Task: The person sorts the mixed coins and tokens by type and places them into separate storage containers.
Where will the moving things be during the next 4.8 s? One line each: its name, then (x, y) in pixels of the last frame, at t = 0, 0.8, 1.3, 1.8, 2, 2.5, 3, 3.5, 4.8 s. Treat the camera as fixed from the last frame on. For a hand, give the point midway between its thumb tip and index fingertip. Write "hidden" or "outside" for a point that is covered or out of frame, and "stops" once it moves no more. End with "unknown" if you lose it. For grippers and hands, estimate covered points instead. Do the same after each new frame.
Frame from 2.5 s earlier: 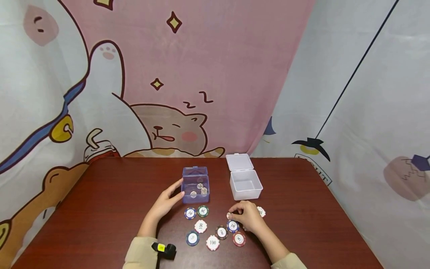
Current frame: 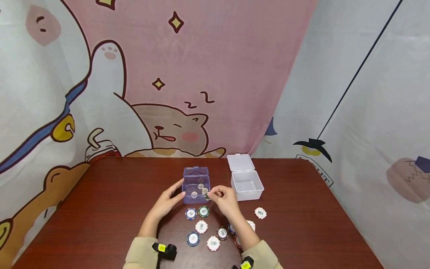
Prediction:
silver coin: (207, 196) (201, 187) (200, 189) (189, 196) stops
right hand: (214, 195) (208, 186) (206, 188) (205, 188) (205, 188) (206, 185) (213, 181) (228, 179) (269, 176)

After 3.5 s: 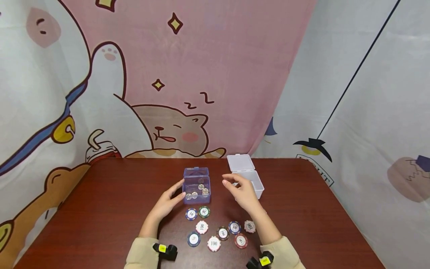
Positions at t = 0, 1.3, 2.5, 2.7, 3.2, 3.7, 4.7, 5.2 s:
right hand: (228, 179) (269, 176) (266, 178) (265, 178) stops

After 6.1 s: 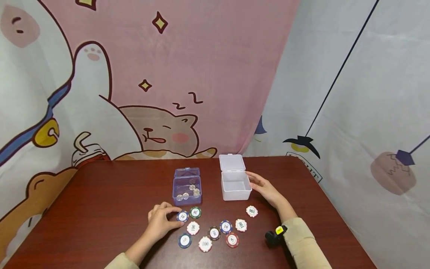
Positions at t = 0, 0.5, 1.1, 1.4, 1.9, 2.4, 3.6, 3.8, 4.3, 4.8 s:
blue poker chip marked 10: (183, 217) (182, 218) (183, 218) (190, 216) (206, 207) (217, 195) (229, 178) (228, 179) (229, 184) (237, 188)
left hand: (187, 218) (186, 220) (188, 220) (195, 219) (211, 210) (221, 197) (234, 179) stops

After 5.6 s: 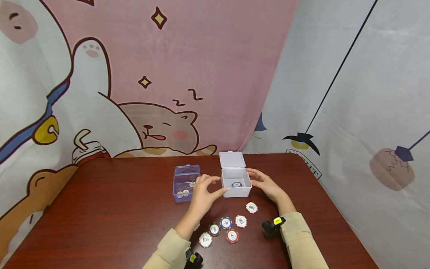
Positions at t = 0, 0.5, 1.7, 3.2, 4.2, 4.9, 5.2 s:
white poker chip marked 100: (193, 224) (193, 224) (194, 224) (193, 226) (214, 207) (224, 192) (227, 185)
left hand: (228, 185) (212, 197) (201, 225) (200, 228) (220, 209) (231, 193) (234, 186)

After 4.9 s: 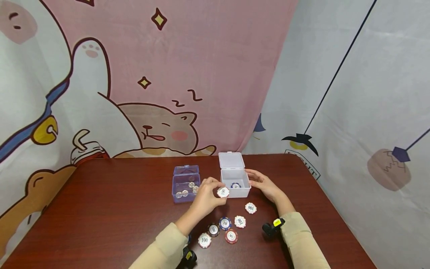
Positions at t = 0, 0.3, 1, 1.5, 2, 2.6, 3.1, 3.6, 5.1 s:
white poker chip marked 100: (223, 192) (226, 185) (228, 179) (229, 179) hidden hidden (227, 186) stops
left hand: (230, 193) (233, 186) (236, 181) (236, 180) (236, 179) (236, 179) (237, 180) (231, 191) (232, 228)

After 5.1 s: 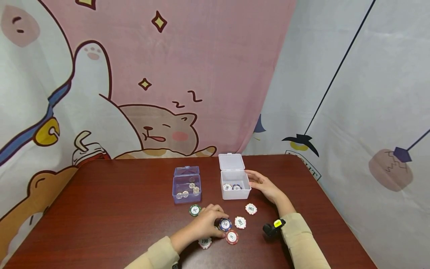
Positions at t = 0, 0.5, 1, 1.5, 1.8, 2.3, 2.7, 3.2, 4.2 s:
blue poker chip marked 10: (225, 224) (225, 227) (225, 222) (227, 208) (227, 198) (227, 187) (228, 181) (228, 180) (230, 185)
left hand: (232, 228) (232, 230) (232, 225) (234, 209) (234, 199) (233, 187) (235, 182) stops

